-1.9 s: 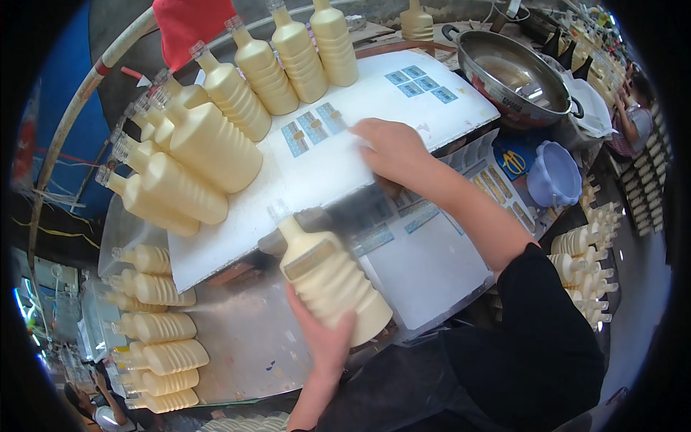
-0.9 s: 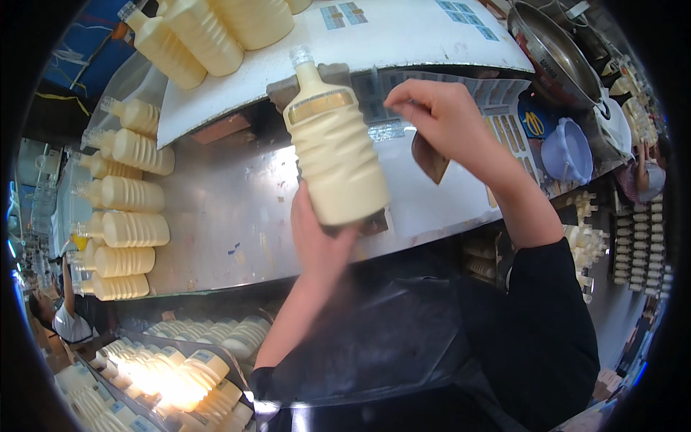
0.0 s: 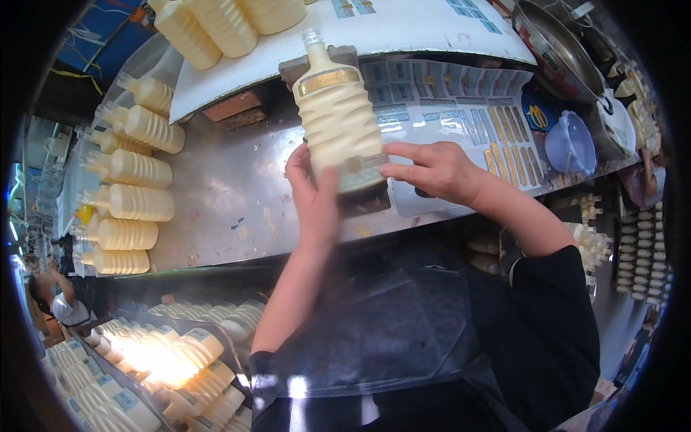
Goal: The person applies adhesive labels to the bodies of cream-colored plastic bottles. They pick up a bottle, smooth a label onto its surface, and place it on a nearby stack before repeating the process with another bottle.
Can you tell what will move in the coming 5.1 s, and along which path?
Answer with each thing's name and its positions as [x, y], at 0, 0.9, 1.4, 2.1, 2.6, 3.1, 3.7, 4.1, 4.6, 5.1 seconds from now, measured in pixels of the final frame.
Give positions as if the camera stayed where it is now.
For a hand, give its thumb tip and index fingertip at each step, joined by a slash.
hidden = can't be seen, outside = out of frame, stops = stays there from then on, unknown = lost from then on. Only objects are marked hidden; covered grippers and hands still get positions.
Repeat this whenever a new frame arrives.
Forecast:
flat brown scraper: [423, 191] [410, 201] [405, 208] [405, 208] [404, 205] [407, 201] [414, 197] [413, 202] [411, 216] [415, 210]
left hand: [326, 164]/[306, 145] [330, 169]/[306, 148] [334, 173]/[304, 149] [343, 176]/[305, 149] [340, 166]/[303, 146] [328, 164]/[307, 141] [318, 176]/[309, 152] [323, 179]/[310, 153] [344, 191]/[306, 151] [343, 190]/[306, 155]
right hand: [407, 172]/[391, 167] [378, 158]/[370, 147] [368, 170]/[372, 146] [367, 174]/[371, 145] [367, 168]/[373, 142] [373, 158]/[370, 143] [381, 159]/[372, 139] [385, 162]/[370, 149] [388, 167]/[368, 149] [391, 167]/[368, 149]

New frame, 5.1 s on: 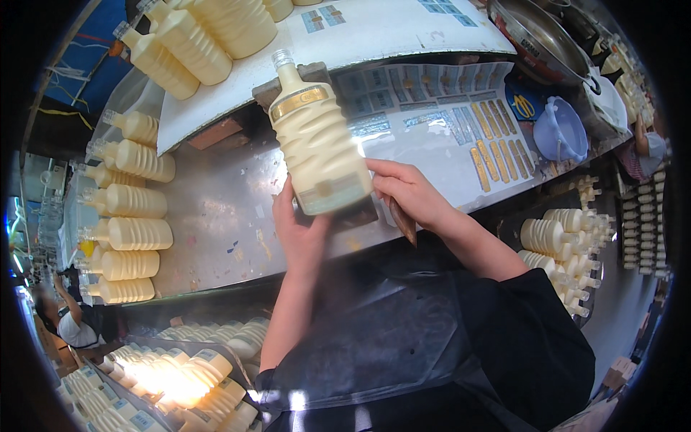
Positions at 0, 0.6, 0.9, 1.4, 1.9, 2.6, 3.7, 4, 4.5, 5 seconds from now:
blue label with gold emblem: [327, 188] [348, 180] [340, 183] [339, 185] [337, 183] [338, 183] [337, 186] [335, 186] [343, 180] [348, 177]
flat brown scraper: [403, 220] [407, 207] [405, 212] [396, 217] [394, 217] [329, 221] [381, 170] [338, 179] [319, 228] [312, 208]
left hand: [330, 206]/[291, 175] [349, 202]/[301, 172] [326, 203]/[293, 176] [313, 193]/[296, 175] [308, 190]/[292, 172] [301, 193]/[288, 172] [309, 191]/[288, 169] [306, 190]/[291, 170] [307, 187]/[301, 173] [295, 194]/[304, 177]
right hand: [374, 180]/[351, 163] [380, 159]/[361, 159] [369, 173]/[355, 163] [359, 180]/[353, 166] [359, 178]/[352, 166] [356, 222]/[344, 217] [382, 170]/[387, 144] [355, 179]/[340, 161] [349, 234]/[325, 230] [331, 237]/[311, 224]

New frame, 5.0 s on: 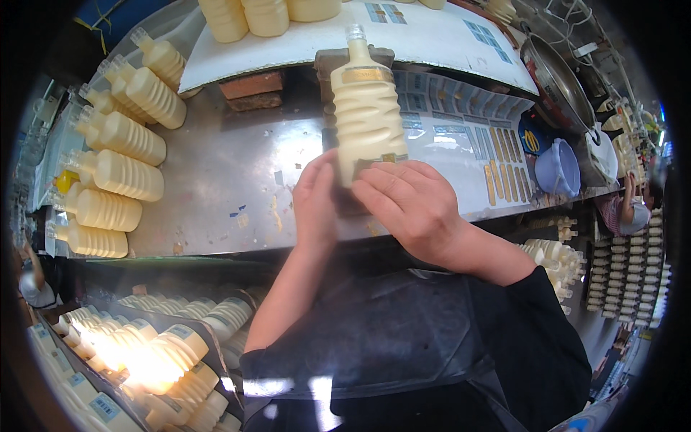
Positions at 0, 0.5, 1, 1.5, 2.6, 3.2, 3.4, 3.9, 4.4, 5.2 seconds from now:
blue label with gold emblem: [382, 161] [391, 163] hidden hidden [368, 170] [366, 172] [366, 171] [371, 170] [368, 173] [390, 172]
flat brown scraper: [365, 176] [359, 186] [390, 184] [390, 193] [411, 186] [408, 187] [415, 182] [413, 180] [387, 98] [375, 96]
left hand: [325, 165]/[336, 152] [329, 168]/[340, 152] [336, 168]/[342, 153] [362, 174]/[323, 150] [361, 160]/[320, 135] [354, 205]/[346, 165] [353, 205]/[338, 164] [364, 200]/[336, 158] [360, 189]/[347, 161] [368, 188]/[348, 150]
right hand: [377, 210]/[362, 192] [385, 214]/[367, 199] [398, 175]/[402, 154] [400, 177]/[400, 160] [416, 173]/[413, 159] [413, 171]/[411, 158] [421, 167]/[419, 157] [418, 163]/[416, 151] [396, 79]/[391, 72] [391, 93]/[384, 77]

